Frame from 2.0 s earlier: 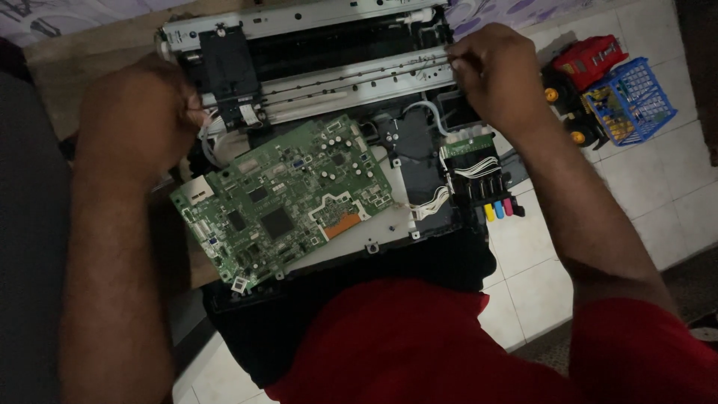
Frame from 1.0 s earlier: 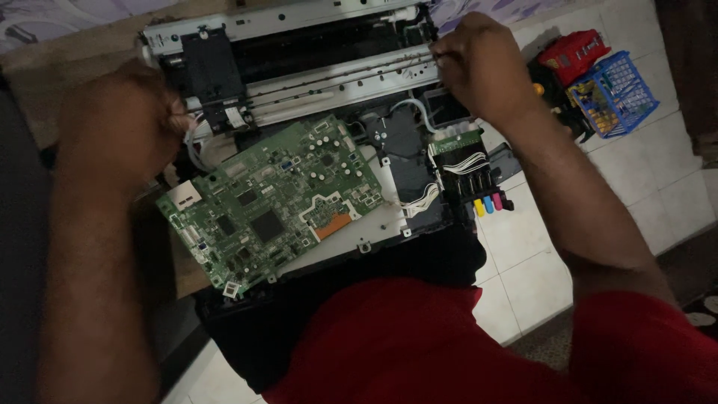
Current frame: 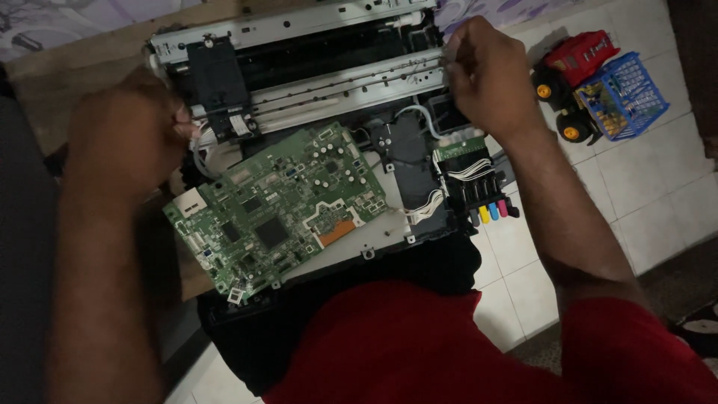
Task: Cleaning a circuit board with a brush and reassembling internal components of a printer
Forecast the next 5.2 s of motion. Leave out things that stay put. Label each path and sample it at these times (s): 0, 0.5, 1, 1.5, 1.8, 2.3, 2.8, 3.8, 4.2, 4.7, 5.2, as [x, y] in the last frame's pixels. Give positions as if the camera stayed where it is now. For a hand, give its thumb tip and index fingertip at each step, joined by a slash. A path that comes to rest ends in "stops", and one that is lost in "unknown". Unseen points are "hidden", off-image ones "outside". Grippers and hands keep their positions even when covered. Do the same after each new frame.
black print head carriage: [219, 83] [219, 83] [219, 83] [219, 83] [219, 83] [219, 83] [219, 83] [295, 63] [329, 57] stops
thin printer encoder strip: [320, 88] [318, 89] [318, 87] [318, 89] [320, 89] [317, 91] [310, 89] [304, 91] stops
left hand: [194, 129]/[182, 131] [190, 132]/[181, 126] [185, 132]/[181, 123] [182, 128]/[190, 123] [181, 136]/[189, 122] [186, 135]/[189, 126] [136, 131]/[141, 103] [271, 94]/[267, 101] [305, 99]/[294, 86] [110, 113]/[99, 78] [121, 245]/[103, 225]
right hand: [457, 67]/[455, 57] [449, 65]/[439, 55] [451, 67]/[440, 53] [451, 66]/[442, 55] [472, 62]/[455, 40] [454, 68]/[446, 49] [450, 62]/[444, 51] [510, 64]/[506, 54] [501, 68]/[488, 61] [474, 68]/[467, 49] [368, 37]/[334, 40]

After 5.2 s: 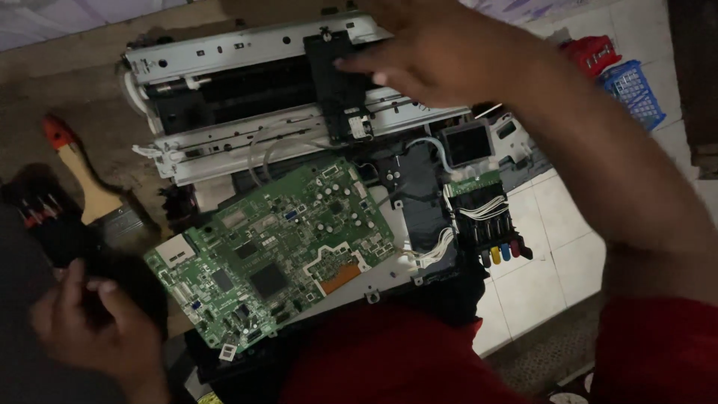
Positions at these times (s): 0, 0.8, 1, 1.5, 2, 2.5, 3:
black print head carriage: [339, 84] [362, 87] [419, 76] [439, 63] stops
left hand: [96, 286]/[74, 264] [77, 290]/[46, 268] [76, 288]/[40, 267] [74, 286]/[38, 267] [70, 291]/[39, 273] [70, 290]/[36, 273] [74, 288]/[47, 267]
right hand: [381, 66]/[341, 66] [345, 88]/[342, 81] [409, 65]/[391, 63] [480, 57]/[457, 4] [508, 95]/[503, 77] [471, 119]/[470, 110] [515, 73]/[493, 52]

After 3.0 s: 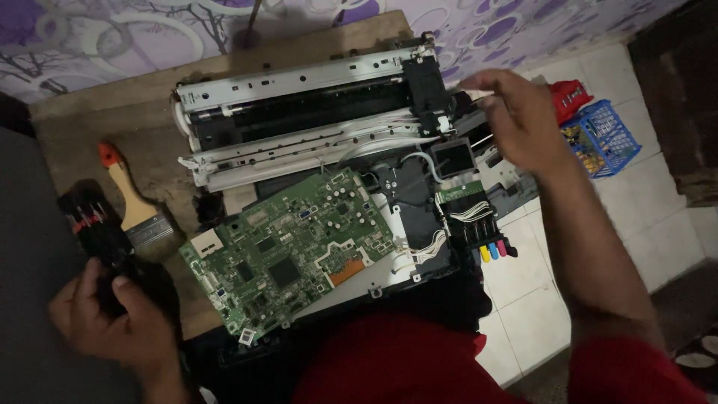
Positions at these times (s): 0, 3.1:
left hand: [113, 282]/[92, 263] [395, 317]/[410, 295]
right hand: [483, 96]/[465, 83] [641, 157]/[638, 143]

